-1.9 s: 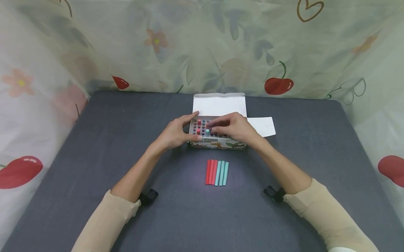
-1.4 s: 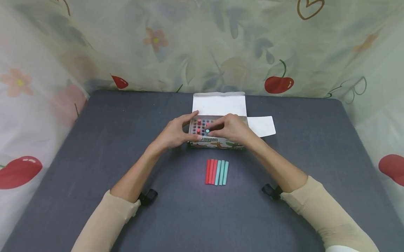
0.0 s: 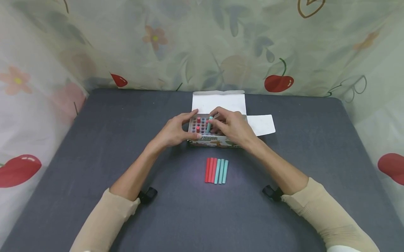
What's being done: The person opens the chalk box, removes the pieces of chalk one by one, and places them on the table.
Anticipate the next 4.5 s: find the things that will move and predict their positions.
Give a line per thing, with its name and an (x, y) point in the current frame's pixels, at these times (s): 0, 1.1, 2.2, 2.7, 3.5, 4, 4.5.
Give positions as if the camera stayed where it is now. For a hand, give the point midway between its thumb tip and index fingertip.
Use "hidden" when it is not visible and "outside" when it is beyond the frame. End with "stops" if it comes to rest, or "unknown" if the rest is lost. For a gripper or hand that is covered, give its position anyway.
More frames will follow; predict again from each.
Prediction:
teal chalk stick: (209, 125) (227, 132) (235, 158) (232, 166) (229, 171) stops
right hand: (209, 122) (227, 120) (234, 145) (233, 153) (231, 158) (232, 159) (230, 155)

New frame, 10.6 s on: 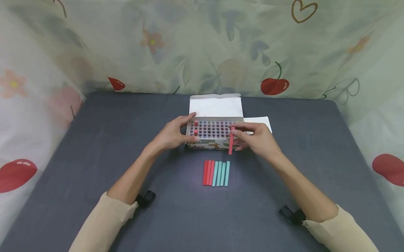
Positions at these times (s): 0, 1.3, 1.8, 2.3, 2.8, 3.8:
red chalk stick: (232, 141) (236, 168) (232, 172) stops
right hand: (230, 131) (234, 156) (232, 160) (233, 160) (233, 161) (217, 139)

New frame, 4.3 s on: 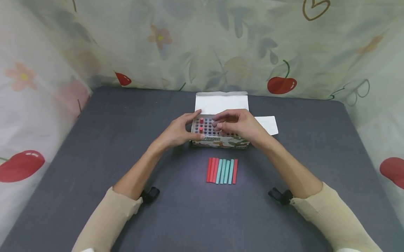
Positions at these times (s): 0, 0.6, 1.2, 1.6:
right hand: (215, 123) (208, 119) (204, 120) (201, 122)

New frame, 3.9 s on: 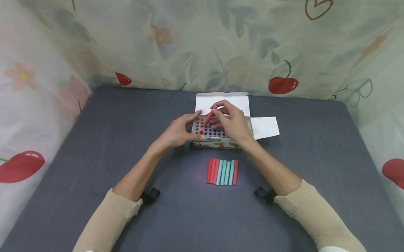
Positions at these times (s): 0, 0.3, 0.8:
red chalk stick: (210, 116) (214, 118) (223, 121)
right hand: (211, 111) (217, 112) (225, 116)

